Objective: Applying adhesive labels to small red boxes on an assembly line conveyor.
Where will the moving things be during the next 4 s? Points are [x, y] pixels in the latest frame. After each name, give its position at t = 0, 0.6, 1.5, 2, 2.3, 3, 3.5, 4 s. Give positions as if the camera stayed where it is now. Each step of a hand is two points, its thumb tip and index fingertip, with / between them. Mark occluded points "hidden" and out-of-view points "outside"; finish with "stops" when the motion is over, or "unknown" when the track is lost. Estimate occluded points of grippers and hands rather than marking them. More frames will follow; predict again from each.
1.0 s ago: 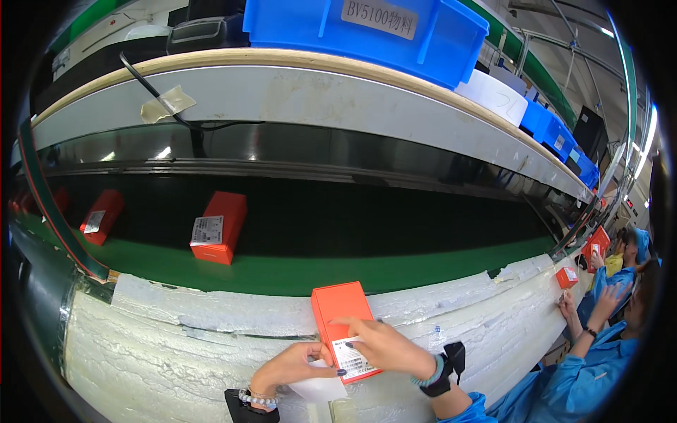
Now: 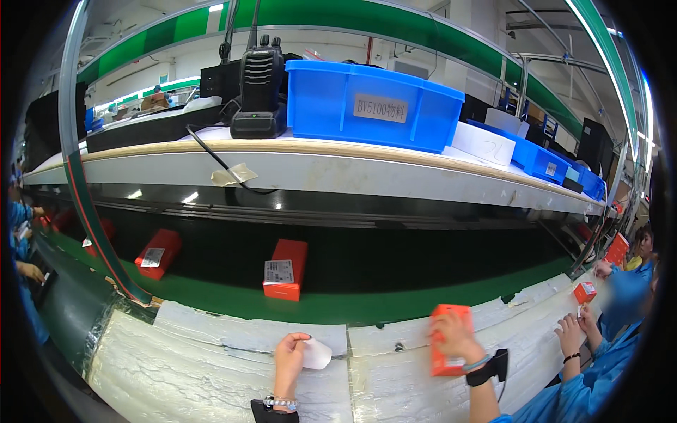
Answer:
small red box: [451, 339] [569, 331] [569, 331] [569, 331] [569, 331] [569, 331] [569, 331] hidden
small red box: [287, 269] [303, 268] [376, 353] stops
white barcode label: [278, 272] [296, 272] [376, 372] [361, 365] [360, 344] [389, 371] stops
white label backing papers: [315, 354] [309, 354] [329, 380] [329, 379] [318, 373] [331, 402] stops
left hand: [302, 343]/[308, 338] [293, 340]/[299, 336] [345, 355]/[346, 357] [345, 353]/[351, 351] [322, 337]/[334, 338] [367, 389]/[365, 391] [368, 394]/[364, 396] [369, 394]/[364, 396]
right hand: [436, 344]/[433, 335] [288, 296]/[303, 277] [373, 402]/[378, 372] [362, 358]/[344, 344] [384, 348]/[374, 337] [384, 368]/[369, 341] [386, 369]/[369, 344] [385, 369]/[369, 346]

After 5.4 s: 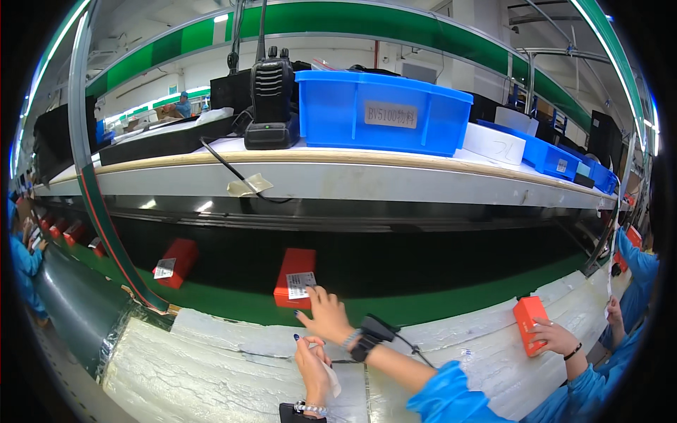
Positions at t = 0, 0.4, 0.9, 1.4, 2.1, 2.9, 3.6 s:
small red box: [296, 277] [315, 276] [388, 357] stops
white barcode label: [300, 284] [323, 276] [395, 366] [390, 377] [420, 351] [400, 376] [399, 377]
white label backing papers: [330, 376] [331, 373] [354, 377] [350, 392] [336, 380] [347, 408] [348, 407]
left hand: [297, 337]/[323, 345] [295, 337]/[318, 347] [347, 348]/[354, 356] [371, 368]/[374, 368] [341, 347]/[343, 354] [383, 400]/[381, 400] [386, 396]/[384, 398]
right hand: [302, 313]/[312, 291] [306, 302]/[323, 286] [386, 407]/[395, 373] [391, 369]/[375, 356] [425, 352]/[415, 333] [399, 364]/[384, 344] [397, 365]/[385, 347]

